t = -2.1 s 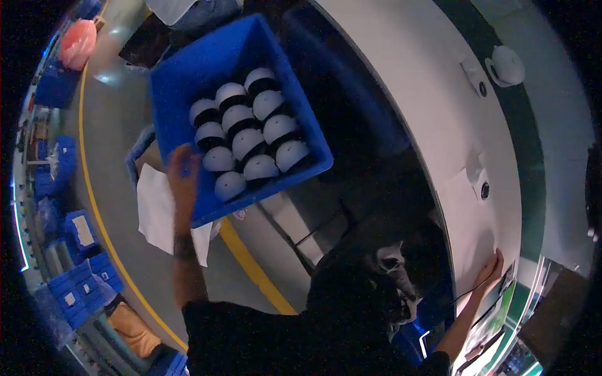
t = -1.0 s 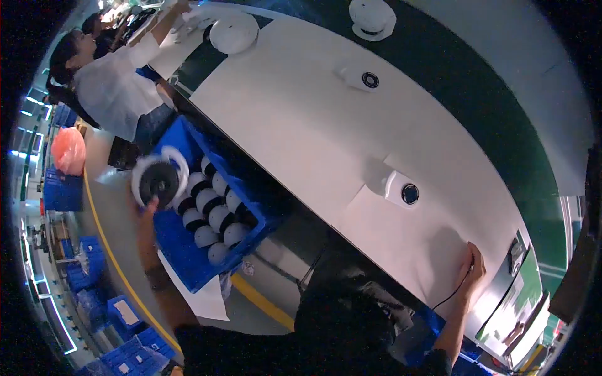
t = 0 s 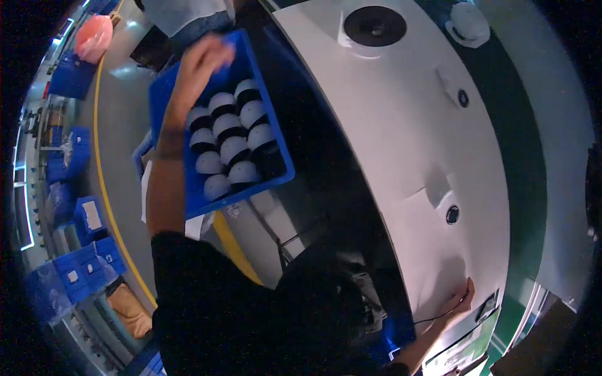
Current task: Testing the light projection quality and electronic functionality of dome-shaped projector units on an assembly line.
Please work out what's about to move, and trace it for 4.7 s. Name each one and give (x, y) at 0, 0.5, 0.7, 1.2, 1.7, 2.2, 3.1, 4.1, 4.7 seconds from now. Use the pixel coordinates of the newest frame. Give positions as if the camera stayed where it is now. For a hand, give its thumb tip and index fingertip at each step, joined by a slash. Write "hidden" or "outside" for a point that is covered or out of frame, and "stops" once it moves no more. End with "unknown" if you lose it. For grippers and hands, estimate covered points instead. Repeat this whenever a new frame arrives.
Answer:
white dome projector with black face: (217, 188) (223, 186) (221, 188) (240, 119) (414, 81) (410, 73) stops
white dome projector with black face: (244, 174) (244, 174) (244, 174) (244, 174) (244, 174) (244, 174) (229, 141) (427, 135) (427, 135)
left hand: (223, 57)/(225, 56) (226, 194)/(223, 176) (222, 196)/(220, 173) (210, 153)/(218, 81) (432, 86)/(425, 43) (240, 170)/(234, 155) (204, 179)/(195, 101) (214, 157)/(208, 137) (208, 179)/(204, 156)
right hand: (466, 286)/(470, 279) (469, 285)/(474, 278) (467, 287)/(469, 282) (461, 286)/(463, 279) (460, 288)/(462, 281) (464, 287)/(468, 280) (453, 289)/(458, 281) stops

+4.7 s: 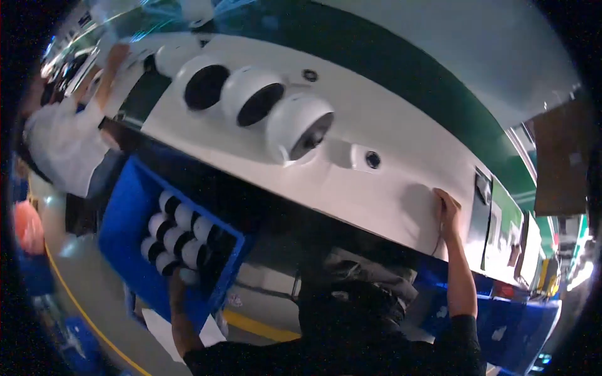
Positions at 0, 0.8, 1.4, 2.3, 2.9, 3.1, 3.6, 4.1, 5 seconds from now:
white dome projector with black face: (187, 275) (454, 204) (467, 185) (436, 183) (434, 183) (437, 180) (445, 180) stops
black power cable: (437, 243) (471, 244) (441, 244) (492, 210) (478, 216) (473, 211) stops
left hand: (194, 288)/(177, 272) (386, 238)/(423, 163) (420, 178)/(458, 163) (429, 214)/(408, 162) (426, 211)/(410, 162) (424, 209)/(413, 157) (422, 196)/(412, 150) (420, 202)/(416, 158) (383, 167)/(383, 163)
right hand: (439, 199)/(437, 190) (446, 216)/(447, 201) (417, 237)/(434, 215) (460, 192)/(464, 186) (454, 192)/(455, 188) (447, 192)/(461, 162) (432, 209)/(454, 170) stops

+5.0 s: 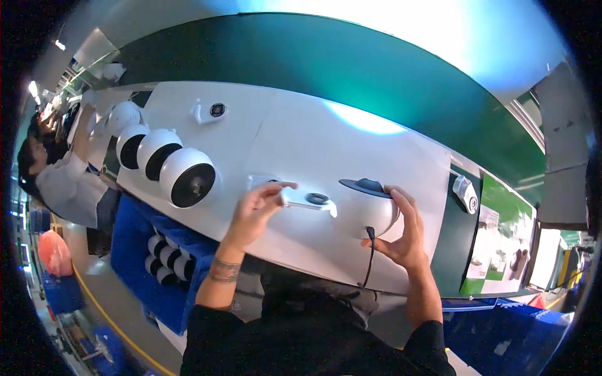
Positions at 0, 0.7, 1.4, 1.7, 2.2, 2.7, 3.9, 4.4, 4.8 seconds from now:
white slide tray with round disc: (261, 183) (261, 183) (261, 183) (261, 183) (261, 183) (261, 183) (264, 196) (323, 209) hidden
white slide tray with round disc: (309, 200) (296, 154) stops
left hand: (283, 198)/(290, 191) (266, 190)/(258, 163) (337, 236)/(329, 185) (343, 216)/(330, 181) (340, 240)/(336, 181) (342, 227)/(338, 178) (252, 215)/(251, 194) (307, 227)/(303, 203) (352, 258)/(334, 193)
right hand: (359, 245)/(392, 190) (362, 244)/(392, 191) (362, 246)/(387, 198) (359, 239)/(389, 188) (356, 242)/(378, 209) (361, 246)/(389, 198) (366, 252)/(390, 194) (362, 256)/(396, 192) (358, 251)/(400, 186)

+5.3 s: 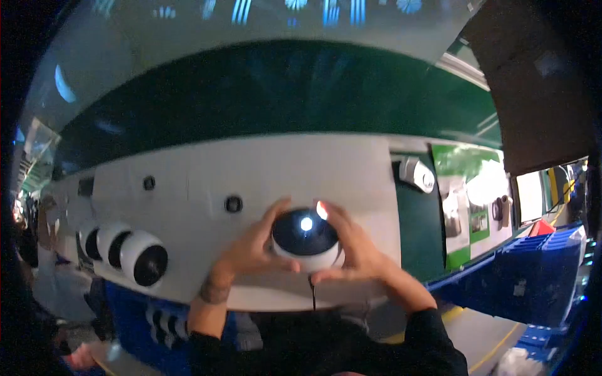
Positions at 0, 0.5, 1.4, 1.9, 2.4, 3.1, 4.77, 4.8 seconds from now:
left hand: (298, 273)/(283, 200) (293, 248)/(287, 207) (248, 201)/(249, 191) (251, 202)/(251, 194) (253, 201)/(253, 196) (294, 257)/(288, 205) (289, 248)/(291, 214) (290, 249)/(291, 214)
right hand: (314, 282)/(321, 208) (310, 266)/(322, 196) (371, 215)/(360, 185) (370, 212)/(361, 185) (370, 212)/(361, 185) (321, 215)/(309, 197) (305, 207)/(295, 195) (305, 207)/(294, 196)

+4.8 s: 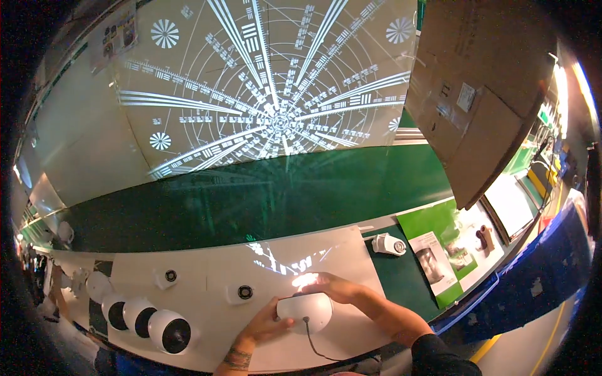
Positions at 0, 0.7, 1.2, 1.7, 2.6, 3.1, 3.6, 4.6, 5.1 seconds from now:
left hand: (294, 321)/(293, 300) (294, 320)/(290, 305) (295, 321)/(291, 304) (294, 322)/(290, 306) (294, 323)/(291, 304) (305, 342)/(294, 297) (307, 343)/(290, 288) (306, 341)/(294, 295) (308, 341)/(293, 296)
right hand: (301, 288)/(292, 284) (301, 289)/(293, 287) (301, 292)/(291, 287) (300, 291)/(292, 289) (304, 289)/(291, 285) (319, 337)/(301, 291) (330, 336)/(300, 310) stops

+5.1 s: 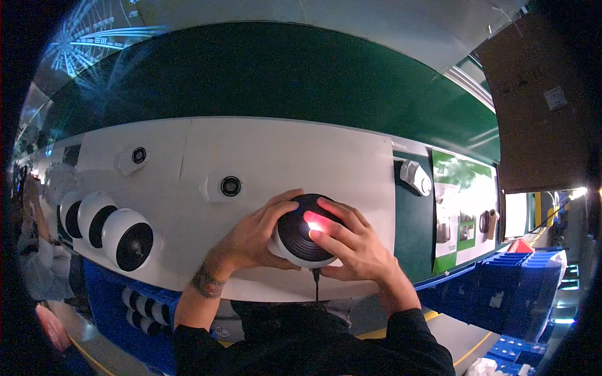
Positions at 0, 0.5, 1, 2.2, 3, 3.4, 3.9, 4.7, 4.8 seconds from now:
left hand: (298, 269)/(298, 205) (295, 270)/(301, 196) (292, 269)/(298, 209) (290, 274)/(304, 205) (284, 272)/(302, 206) (284, 273)/(301, 206) (283, 272)/(294, 206) (286, 264)/(295, 206) (287, 260)/(292, 202)
right hand: (324, 268)/(305, 234) (325, 270)/(302, 236) (323, 272)/(302, 241) (324, 267)/(300, 246) (322, 268)/(299, 245) (320, 269)/(299, 245) (320, 264)/(299, 244) (321, 263)/(299, 249) (325, 262)/(306, 249)

